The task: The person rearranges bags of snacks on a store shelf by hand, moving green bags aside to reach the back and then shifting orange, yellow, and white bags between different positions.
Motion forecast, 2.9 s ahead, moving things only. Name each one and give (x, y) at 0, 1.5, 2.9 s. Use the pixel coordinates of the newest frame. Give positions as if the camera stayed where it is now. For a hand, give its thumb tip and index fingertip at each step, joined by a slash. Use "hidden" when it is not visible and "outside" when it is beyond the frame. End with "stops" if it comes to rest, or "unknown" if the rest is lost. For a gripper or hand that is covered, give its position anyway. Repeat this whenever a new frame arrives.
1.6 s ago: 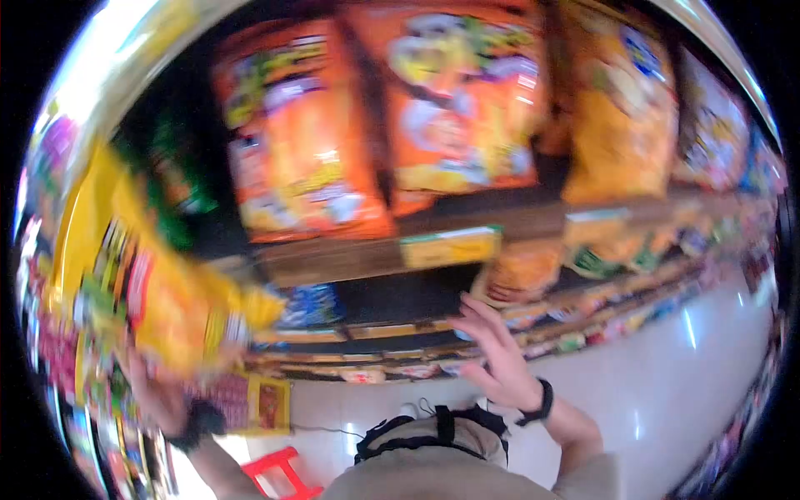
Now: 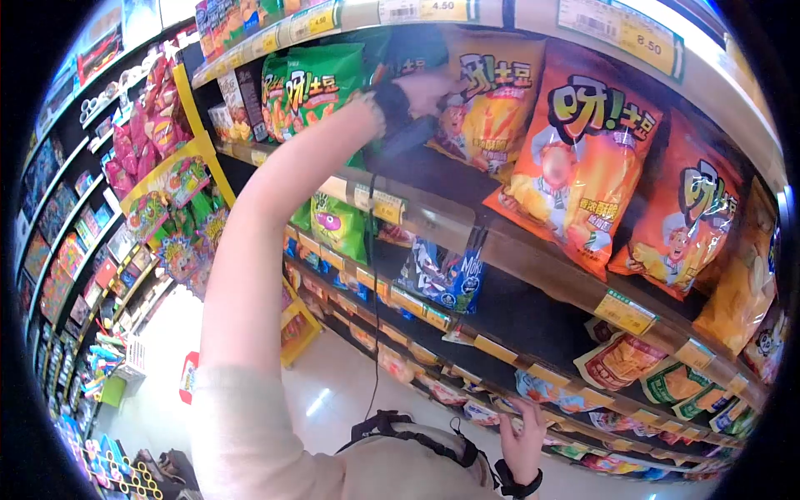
yellow potato snack bag: (490, 102) (507, 96) (507, 96)
left hand: (451, 101)/(465, 85) (431, 177)/(447, 102) (230, 303)/(231, 295)
right hand: (504, 416)/(513, 401) (462, 400)/(472, 388) (378, 422)/(386, 415)

